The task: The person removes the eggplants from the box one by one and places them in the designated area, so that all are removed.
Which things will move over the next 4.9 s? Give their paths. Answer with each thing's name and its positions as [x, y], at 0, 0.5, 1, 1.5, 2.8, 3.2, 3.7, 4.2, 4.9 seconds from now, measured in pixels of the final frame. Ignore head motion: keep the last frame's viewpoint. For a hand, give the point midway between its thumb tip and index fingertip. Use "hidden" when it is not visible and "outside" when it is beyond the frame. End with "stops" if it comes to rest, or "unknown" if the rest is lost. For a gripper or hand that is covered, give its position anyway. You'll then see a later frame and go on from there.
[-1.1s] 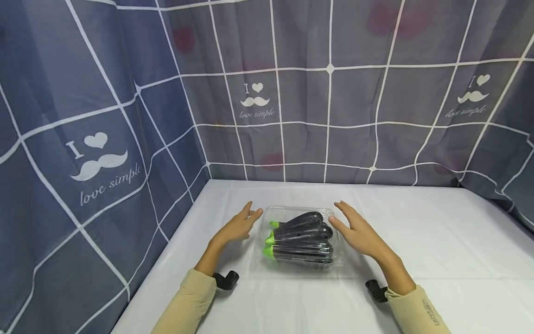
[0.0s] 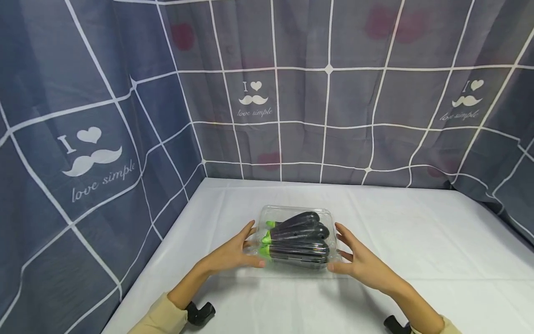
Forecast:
clear plastic clamshell box: [295, 238] [296, 236] [296, 237] [296, 236] [298, 234] [300, 226] stops
right hand: [331, 244] [333, 247] [334, 246] [334, 246] [335, 240] [338, 237] [335, 239] [329, 228] [300, 208]

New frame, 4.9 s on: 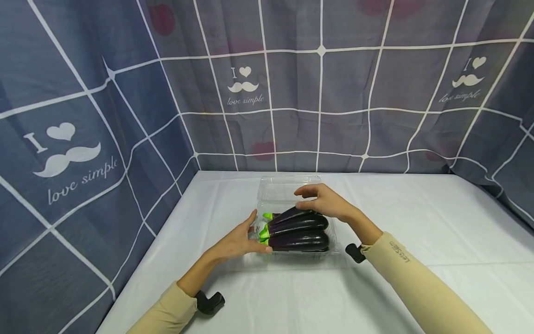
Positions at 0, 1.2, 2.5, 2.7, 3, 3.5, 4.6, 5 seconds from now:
dark purple eggplant with green stem: [295, 213] [295, 212] [298, 202] [301, 200] [306, 195] [319, 189] [346, 199] [351, 207]
right hand: [294, 201] [294, 210] [304, 202] [304, 201] [306, 200] [316, 191] [341, 198] [345, 207]

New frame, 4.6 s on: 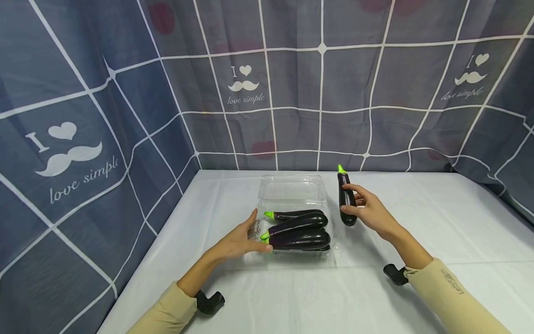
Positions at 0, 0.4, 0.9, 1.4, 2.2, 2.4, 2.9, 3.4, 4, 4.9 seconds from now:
dark purple eggplant with green stem: [346, 198] [351, 206] [355, 220] [352, 227] [351, 230] [351, 231] [346, 231] [342, 236] stops
right hand: [341, 197] [345, 206] [348, 220] [344, 228] [342, 230] [341, 228] [345, 222] [346, 222] [350, 221] [336, 212]

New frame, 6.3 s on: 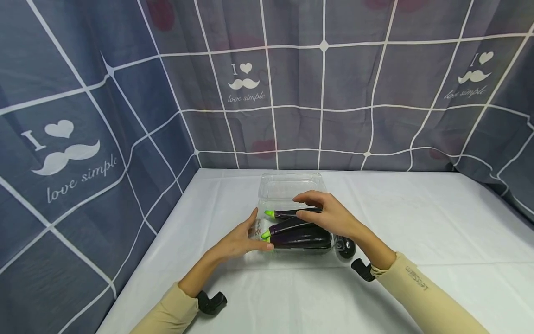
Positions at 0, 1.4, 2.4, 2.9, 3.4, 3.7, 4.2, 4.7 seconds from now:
dark purple eggplant with green stem: [297, 223] [297, 217] [318, 202] [338, 203] [353, 206] [360, 211] [373, 222] [376, 227]
right hand: [294, 210] [296, 218] [316, 203] [332, 199] [347, 202] [355, 206] [367, 217] [369, 222]

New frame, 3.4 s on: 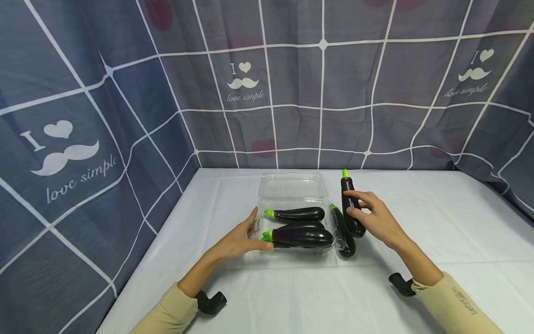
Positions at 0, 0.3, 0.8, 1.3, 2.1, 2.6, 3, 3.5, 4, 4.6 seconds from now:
dark purple eggplant with green stem: [352, 205] [360, 210] [373, 221] [377, 226] [371, 229] [357, 232] stops
right hand: [346, 201] [354, 205] [367, 216] [369, 222] [364, 224] stops

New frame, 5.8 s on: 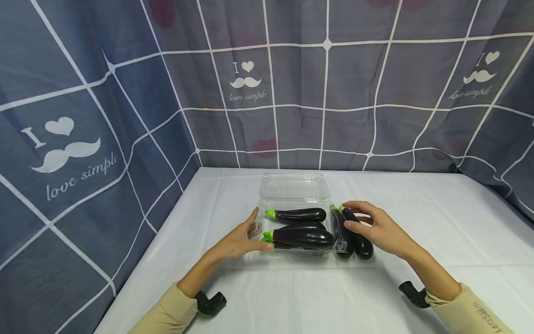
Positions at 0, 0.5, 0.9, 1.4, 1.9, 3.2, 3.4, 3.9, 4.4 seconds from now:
dark purple eggplant with green stem: [302, 238] [302, 238] [301, 236] [300, 236] [301, 233] [304, 226] [307, 219] [317, 218] [336, 222]
right hand: [343, 215] [319, 223] [301, 229] [289, 232] [292, 235] [299, 229] [300, 224] [307, 216] [326, 214]

